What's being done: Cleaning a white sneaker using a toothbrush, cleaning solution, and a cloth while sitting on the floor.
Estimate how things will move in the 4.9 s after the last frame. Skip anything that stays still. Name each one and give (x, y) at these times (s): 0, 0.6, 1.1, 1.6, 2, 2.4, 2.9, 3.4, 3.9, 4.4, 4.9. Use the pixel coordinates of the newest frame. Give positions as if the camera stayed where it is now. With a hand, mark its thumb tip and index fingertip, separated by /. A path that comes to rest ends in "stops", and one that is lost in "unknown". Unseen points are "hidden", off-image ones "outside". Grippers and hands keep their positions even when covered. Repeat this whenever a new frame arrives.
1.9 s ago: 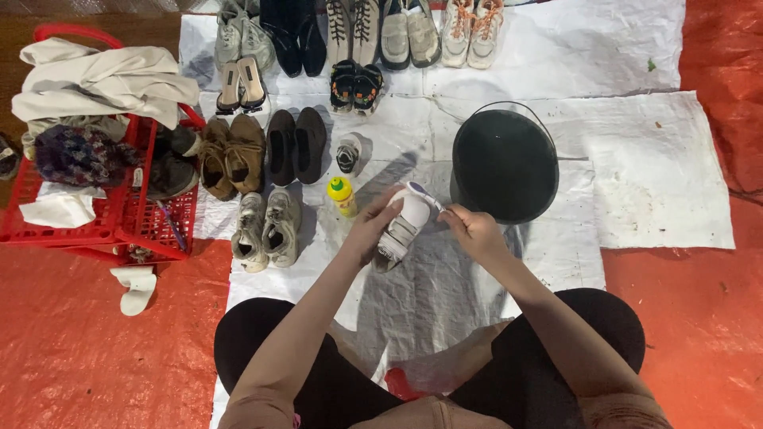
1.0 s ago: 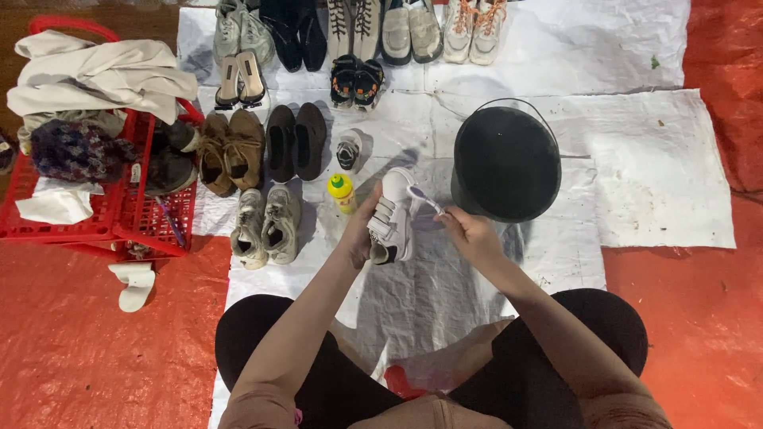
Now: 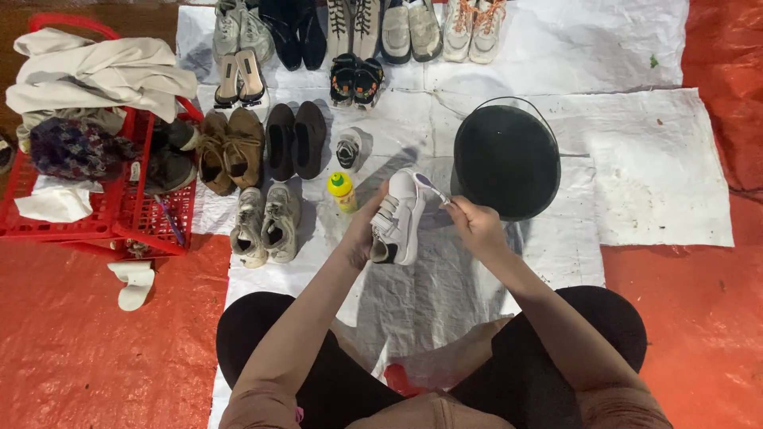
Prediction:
small white velcro sneaker: (397, 218) (403, 214) (404, 216) (397, 211) (403, 217) (383, 210) (390, 259) (395, 247) stops
white and purple toothbrush: (440, 195) (441, 194) (440, 202) (445, 197) (442, 201) (461, 181) (459, 177) (442, 197) (447, 202) (460, 195) (458, 193)
yellow cleaning solution bottle: (342, 191) (342, 191) (342, 191) (342, 191) (342, 191) (342, 191) (342, 191) (367, 166) (390, 109) (342, 180) (339, 188)
left hand: (385, 184)/(400, 207) (402, 193)/(404, 174) (407, 200)/(406, 177) (398, 192)/(397, 170) (408, 203)/(406, 181) (367, 178)/(367, 180) (379, 250)/(364, 244) (367, 183)/(356, 158) (405, 130)/(435, 139) (353, 190)/(329, 176) (358, 198)/(320, 180)
right hand: (451, 205)/(446, 210) (451, 206)/(443, 214) (449, 212)/(446, 223) (454, 208)/(448, 220) (449, 212)/(446, 226) (467, 195)/(456, 206) (451, 196)/(451, 218) (446, 203)/(432, 212) (450, 200)/(437, 203) (463, 196)/(446, 198) (460, 196)/(444, 195)

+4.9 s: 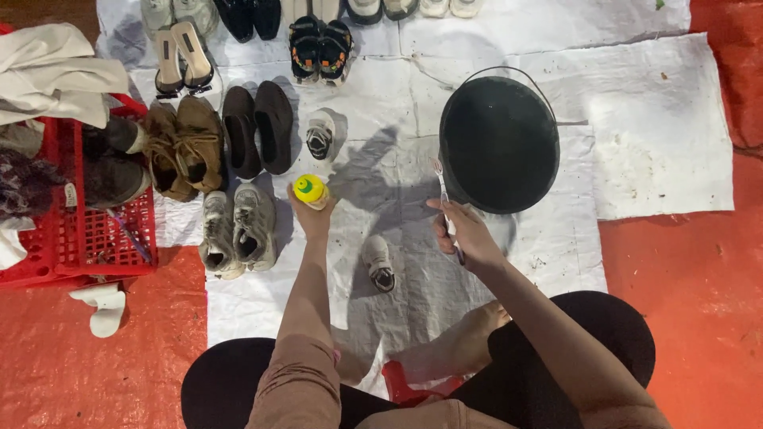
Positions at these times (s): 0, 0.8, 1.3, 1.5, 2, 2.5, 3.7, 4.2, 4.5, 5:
small white velcro sneaker: (379, 263) (386, 216) (369, 226) (363, 235) (357, 243) (358, 250) (356, 241) (357, 233) (356, 234) (376, 228)
white and purple toothbrush: (445, 200) (447, 191) (404, 232) (407, 215) (404, 226) (402, 233) (404, 223) (413, 211) (420, 214) (440, 189)
left hand: (334, 197)/(289, 182) (390, 214)/(362, 199) (350, 195)/(344, 183) (352, 199)/(348, 187) (340, 207)/(351, 199) (357, 210)/(363, 193) (349, 211)/(359, 189) (373, 219)/(348, 193) (372, 227)/(346, 190) (391, 241)/(362, 188)
right hand: (447, 204)/(428, 202) (451, 201)/(440, 197) (421, 235)/(415, 231) (429, 224)/(424, 214) (419, 234)/(417, 228) (416, 243)/(413, 234) (420, 239)/(416, 235) (427, 227)/(426, 218) (432, 219)/(432, 210) (447, 199)/(447, 193)

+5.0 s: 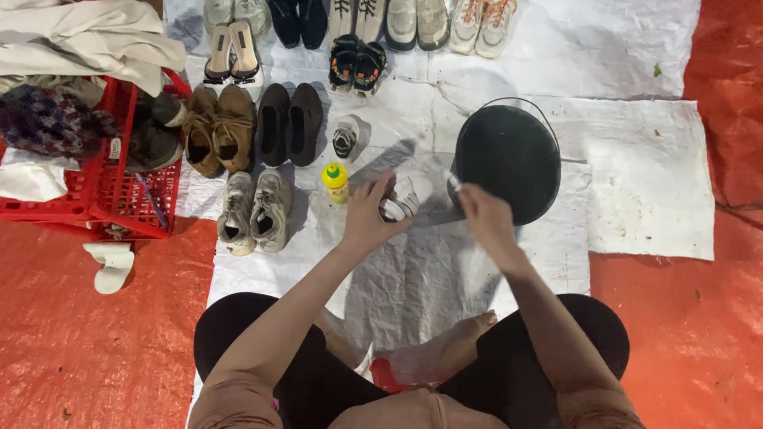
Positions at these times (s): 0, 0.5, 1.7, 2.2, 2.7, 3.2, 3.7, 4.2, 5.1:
small white velcro sneaker: (405, 197) (420, 207) (416, 197) (395, 192) (399, 202) (404, 207) (398, 207) (400, 195) (393, 195)
white and purple toothbrush: (458, 185) (443, 191) (446, 196) (428, 216) (430, 213) (462, 183) (435, 210) (510, 177) (557, 154)
left hand: (410, 222)/(391, 171) (410, 218)/(403, 168) (410, 205)/(384, 190) (388, 207)/(380, 190) (396, 219)/(393, 200) (394, 218)/(393, 206) (401, 215)/(393, 202) (398, 210)/(388, 198) (386, 195)/(374, 188)
right hand: (463, 194)/(463, 191) (434, 217)/(438, 227) (439, 216)/(449, 228) (441, 214)/(449, 217) (442, 216)/(449, 218) (471, 193)/(471, 203) (446, 215)/(454, 221) (520, 180)/(521, 186) (560, 160)/(563, 158)

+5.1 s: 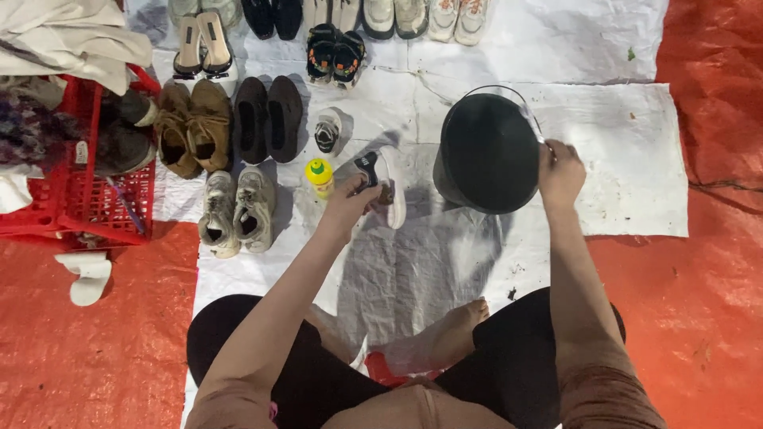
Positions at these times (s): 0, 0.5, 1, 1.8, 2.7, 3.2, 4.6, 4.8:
small white velcro sneaker: (384, 186) (390, 204) (388, 206) (377, 210) (376, 200) (378, 198) (415, 205) (400, 195)
white and purple toothbrush: (542, 138) (432, 197) (426, 187) (416, 211) (406, 232) (411, 230) (436, 189) (429, 187)
left hand: (377, 186)/(364, 179) (377, 178)/(373, 183) (378, 183)/(371, 185) (379, 183)/(370, 189) (373, 191)/(364, 178) (375, 193)/(364, 179) (405, 207)/(401, 200) (395, 199)/(394, 193)
right hand: (546, 143)/(549, 141) (447, 208)/(453, 202) (438, 196)/(441, 196) (431, 220)/(436, 220) (418, 238)/(425, 234) (424, 238)/(430, 232) (419, 227)/(427, 183) (444, 200)/(443, 197)

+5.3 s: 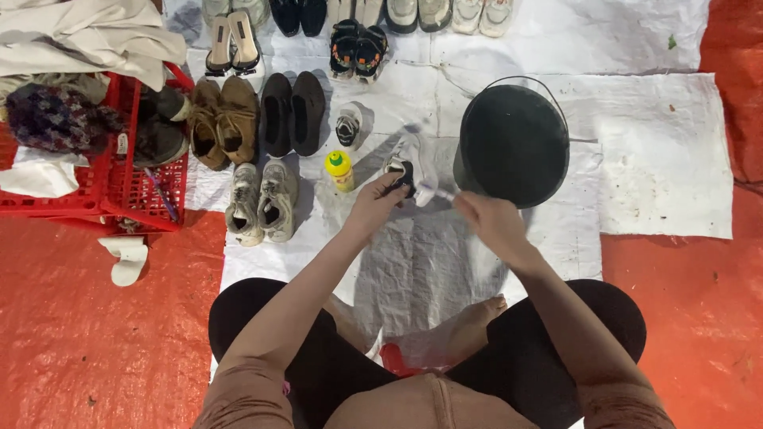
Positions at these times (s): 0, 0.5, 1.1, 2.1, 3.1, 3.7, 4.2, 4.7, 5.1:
small white velcro sneaker: (411, 174) (415, 190) (411, 191) (419, 192) (397, 181) (407, 181) (400, 184) (405, 185) (408, 188)
white and purple toothbrush: (444, 194) (457, 182) (455, 182) (426, 207) (519, 169) (541, 113) (547, 160) (447, 188) (426, 192)
left hand: (407, 189)/(402, 174) (398, 193)/(402, 184) (406, 182)/(392, 200) (396, 168)/(390, 200) (393, 181)/(389, 185) (402, 178)/(397, 176) (392, 178)/(393, 179) (394, 177)/(386, 182) (397, 178)/(394, 183)
right hand: (456, 204)/(458, 202) (472, 192)/(472, 189) (467, 192)/(469, 193) (438, 209)/(440, 210) (526, 176)/(527, 177) (551, 127)/(552, 126) (541, 179)/(541, 183) (460, 194)/(462, 199) (435, 196)/(443, 203)

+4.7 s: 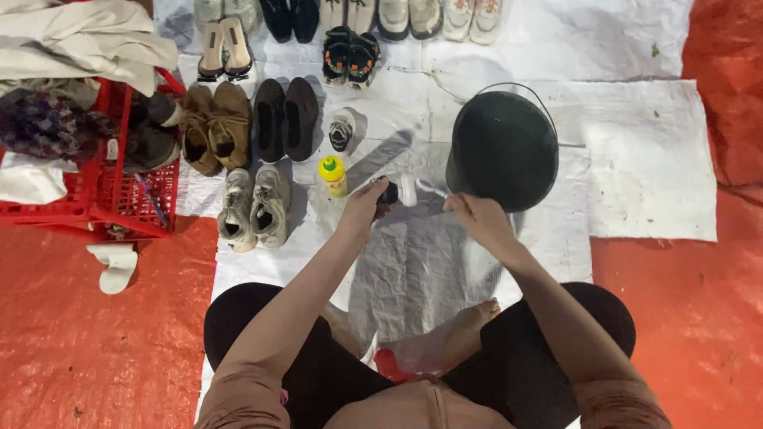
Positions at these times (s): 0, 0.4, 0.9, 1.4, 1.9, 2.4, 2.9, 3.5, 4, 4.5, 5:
small white velcro sneaker: (397, 191) (401, 194) (400, 196) (397, 192) (398, 196) (400, 201) (409, 205) (412, 201) (408, 202) stops
white and purple toothbrush: (439, 193) (418, 197) (415, 200) (430, 192) (433, 190) (423, 211) (419, 221) (419, 219) (423, 206) (435, 188) (439, 189)
left hand: (386, 183)/(379, 188) (390, 183)/(387, 188) (387, 185)/(388, 187) (387, 188)/(378, 188) (405, 182)/(386, 183) (395, 179)/(386, 187) (391, 177)/(382, 214) (392, 182)/(381, 215) (383, 179)/(379, 211) (387, 179)/(385, 212) (378, 177)/(376, 199)
right hand: (451, 199)/(454, 203) (427, 201)/(435, 207) (424, 203)/(429, 211) (440, 197)/(448, 213) (444, 196)/(452, 214) (438, 208)/(450, 229) (426, 218)/(446, 235) (428, 216)/(447, 236) (432, 205)/(446, 227) (445, 190)/(452, 211) (451, 195)/(453, 207)

